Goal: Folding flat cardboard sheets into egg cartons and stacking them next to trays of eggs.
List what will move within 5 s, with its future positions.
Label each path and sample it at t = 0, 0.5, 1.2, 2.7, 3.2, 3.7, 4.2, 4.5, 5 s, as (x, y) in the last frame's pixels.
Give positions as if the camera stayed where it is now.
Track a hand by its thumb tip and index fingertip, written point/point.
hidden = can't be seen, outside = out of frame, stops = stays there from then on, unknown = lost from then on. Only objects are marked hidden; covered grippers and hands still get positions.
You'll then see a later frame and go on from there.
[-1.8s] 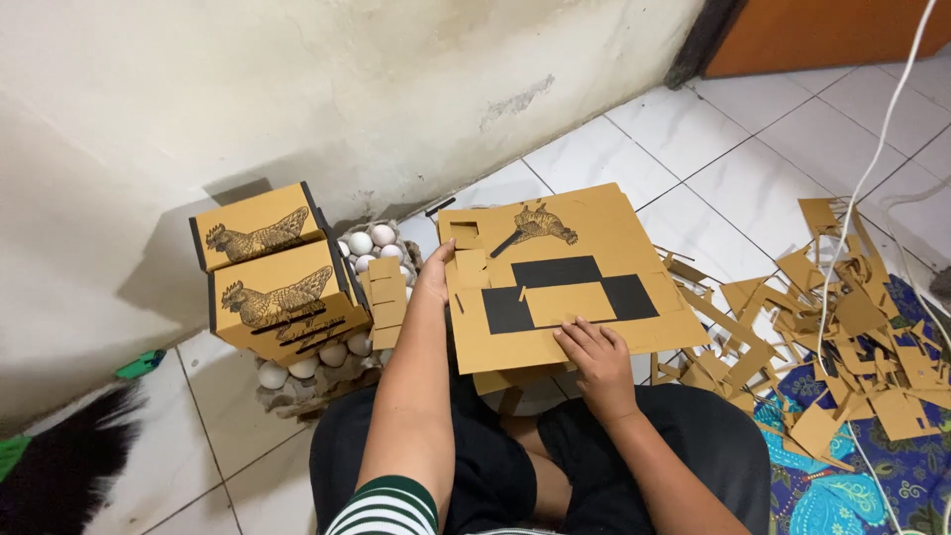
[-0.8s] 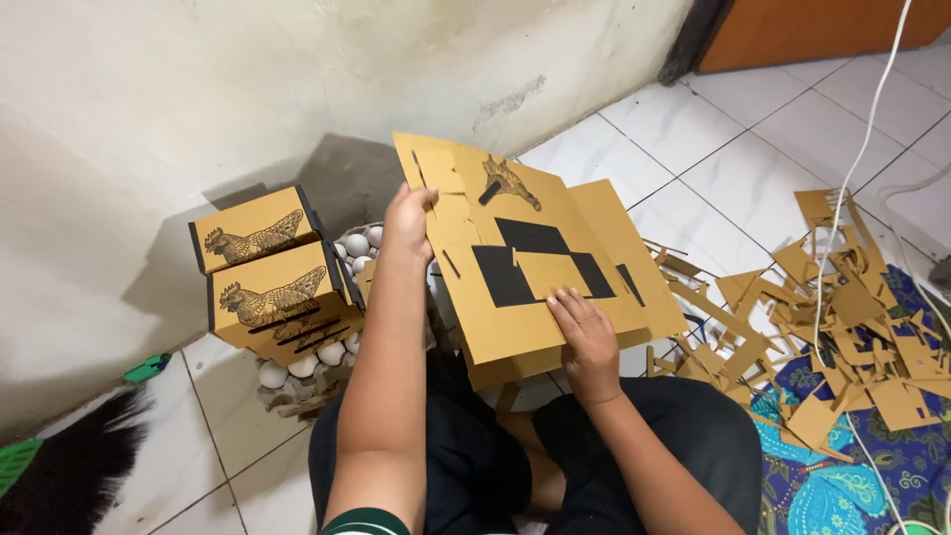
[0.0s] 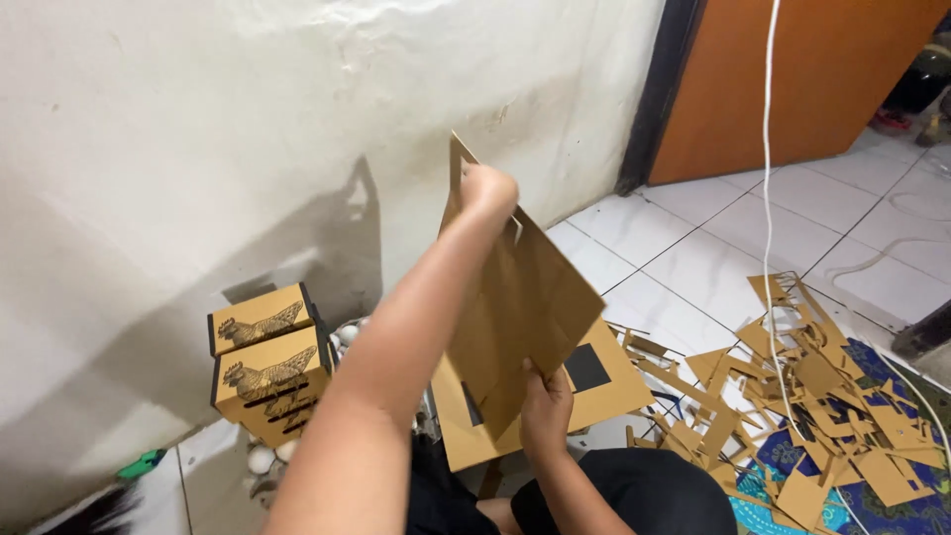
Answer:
die-cut cardboard carton sheet: (513, 305) (510, 296) (528, 307) (509, 338) (503, 345) (503, 353) (464, 378) (444, 370) (450, 370)
small cardboard tab: hidden hidden hidden (620, 459) (526, 381) (533, 381) (592, 353) (601, 379) (575, 382)
left hand: (470, 166)/(484, 180) (572, 321)/(561, 303) (448, 350)/(464, 332) (451, 427)/(465, 393) (472, 455)/(461, 413) (433, 433)/(401, 402) (402, 419)/(387, 387) (363, 431)/(353, 391) (358, 434)/(352, 397)
right hand: (532, 367)/(525, 356) (559, 348)/(567, 338) (553, 383)/(549, 358) (597, 441)/(593, 434) (539, 382)/(553, 360) (550, 383)/(551, 371) (603, 368)/(614, 363) (611, 364)/(608, 366) (566, 360)/(569, 361)

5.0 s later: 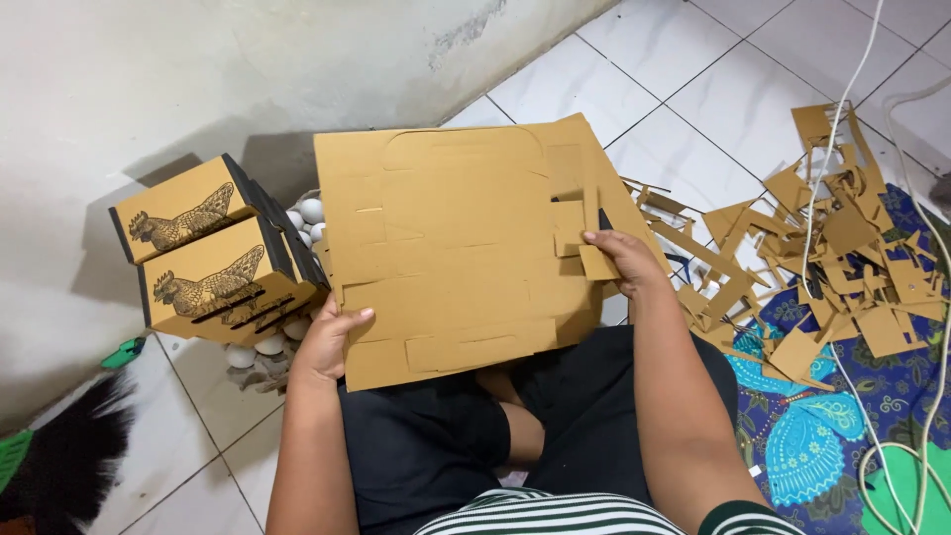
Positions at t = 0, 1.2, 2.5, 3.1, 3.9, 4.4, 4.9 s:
die-cut cardboard carton sheet: (461, 250) (476, 252) (514, 242) (514, 242) (522, 243) stops
small cardboard tab: (599, 262) (561, 235) (396, 278) (357, 278) (365, 280) stops
left hand: (366, 318)/(354, 280) (392, 296)/(382, 269) (401, 294)/(382, 279) (383, 297)/(338, 284) (453, 308)/(413, 280) (436, 299)/(415, 280) (441, 280)/(422, 262)
right hand: (591, 238)/(593, 237) (553, 261)/(560, 212) (503, 274)/(517, 265) (495, 302)/(508, 273) (472, 371)/(469, 301) (469, 377)/(461, 310) (475, 366)/(452, 319)

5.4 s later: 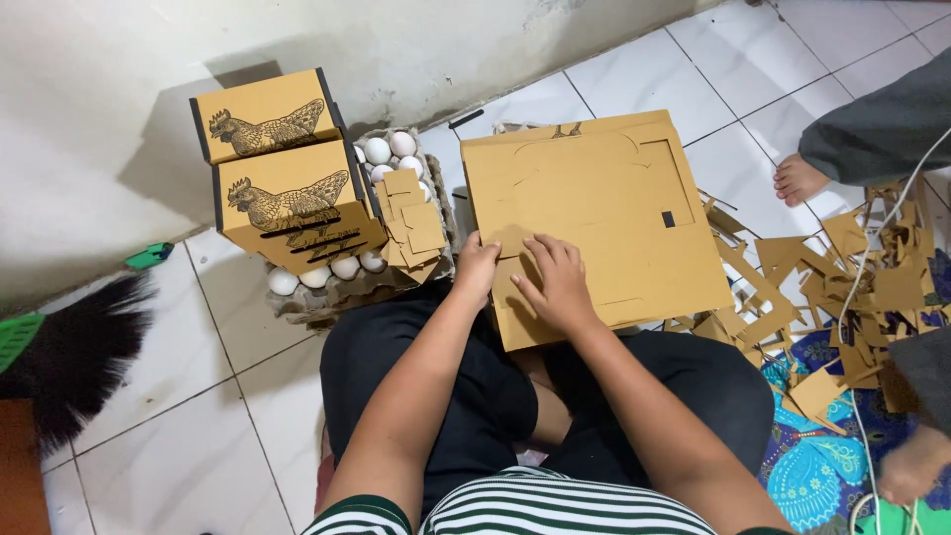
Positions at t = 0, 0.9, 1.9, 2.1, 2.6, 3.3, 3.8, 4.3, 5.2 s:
left hand: (493, 242)/(490, 233) (487, 241)/(484, 232) (497, 232)/(494, 220) (497, 233)/(494, 220) (498, 234)/(494, 219) (496, 229)/(494, 217) (500, 226)/(499, 223) (499, 226)/(498, 225) (496, 211)/(496, 217)
right hand: (513, 277)/(525, 241) (530, 234)/(533, 226) (522, 211)/(524, 215) (523, 211)/(524, 213) (527, 204)/(530, 209) (545, 200)/(545, 212) (526, 191)/(531, 194) (525, 179)/(526, 192) (535, 183)/(556, 182)

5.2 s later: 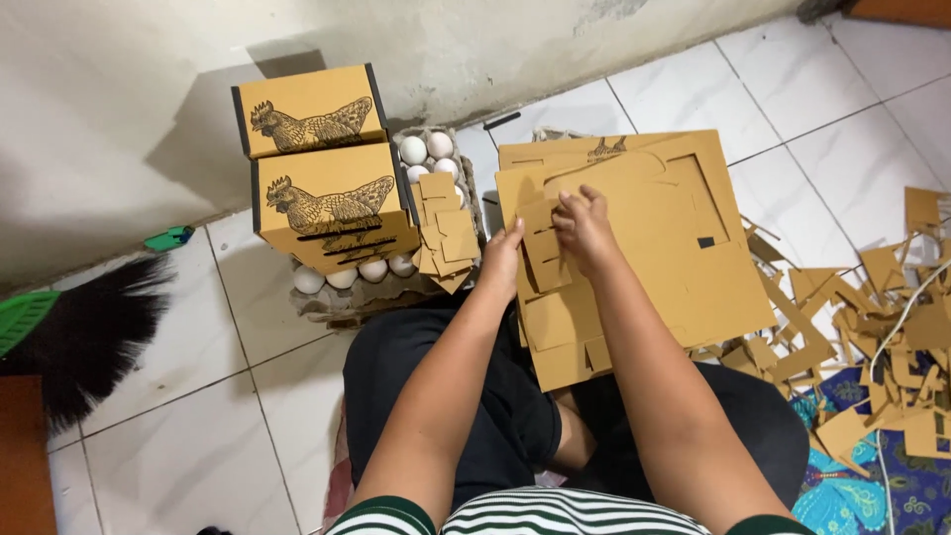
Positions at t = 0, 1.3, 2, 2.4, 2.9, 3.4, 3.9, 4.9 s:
die-cut cardboard carton sheet: (632, 256) (629, 250) (626, 238) (637, 232) (634, 240) (638, 236) stops
slotted cardboard divider strip: (547, 247) (458, 209) stops
left hand: (522, 219)/(520, 223) (513, 221)/(511, 207) (515, 299)/(508, 287) (528, 268)/(522, 273) (524, 266)/(515, 262) (514, 206)/(548, 223) (534, 211)/(551, 222) (549, 221)/(548, 215)
right hand: (564, 191)/(584, 190) (496, 220)/(497, 198) (605, 289)/(634, 261) (562, 310)/(571, 276) (567, 289)/(581, 259) (561, 275)/(574, 240) (560, 278)/(572, 241) (577, 265)/(586, 236)

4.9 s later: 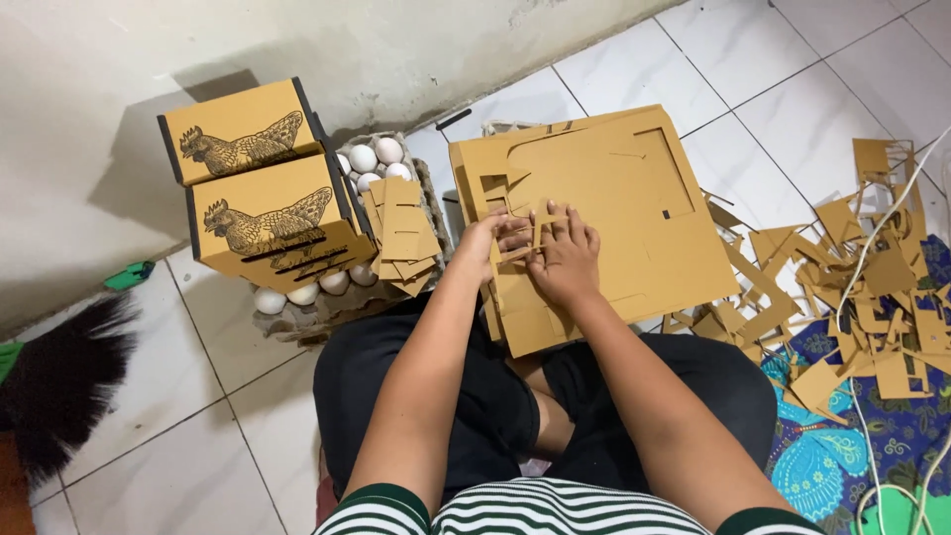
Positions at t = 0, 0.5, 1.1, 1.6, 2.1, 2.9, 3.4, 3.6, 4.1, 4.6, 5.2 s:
die-cut cardboard carton sheet: (594, 223) (599, 222) (598, 221) (595, 227) (597, 227) (591, 210) (586, 211) (588, 208) (587, 206) (569, 206) (566, 195)
left hand: (503, 216)/(503, 210) (521, 234)/(519, 229) (508, 220)/(508, 215) (480, 215)/(491, 212) (501, 244)/(483, 218) (503, 292)/(490, 281) (514, 289)/(499, 279) (514, 282)/(497, 270) (449, 243)/(495, 249) (526, 274)/(532, 273) (555, 280)/(559, 276)
right hand: (533, 257)/(540, 227) (530, 258)/(530, 215) (525, 257)/(528, 214) (534, 218)/(540, 186) (576, 251)/(570, 227) (559, 310)/(561, 276) (581, 305)/(562, 288) (581, 301)/(560, 290) (597, 285)/(591, 278) (614, 315)/(613, 287) (611, 307)/(615, 295)

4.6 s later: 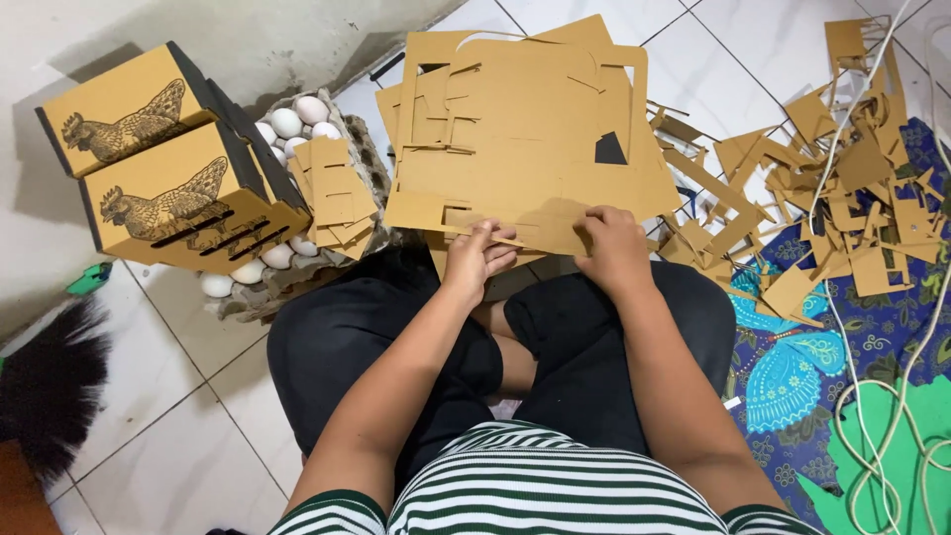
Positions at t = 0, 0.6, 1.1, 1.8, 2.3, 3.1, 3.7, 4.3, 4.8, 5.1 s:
left hand: (485, 225)/(494, 223) (514, 227)/(520, 223) (503, 212)/(524, 214) (551, 261)/(551, 218) (551, 259)/(551, 218) (566, 259)/(570, 200) (571, 254)/(585, 201) (571, 267)/(591, 213) (582, 228)/(570, 170) (578, 234)/(574, 170)
right hand: (582, 257)/(579, 228) (576, 248)/(578, 236) (586, 244)/(588, 236) (592, 223)/(587, 218) (599, 236)/(594, 234) (624, 210)/(625, 210) (638, 204)/(633, 208) (638, 183)/(629, 198) (629, 191)/(636, 192) (614, 201)/(618, 179)

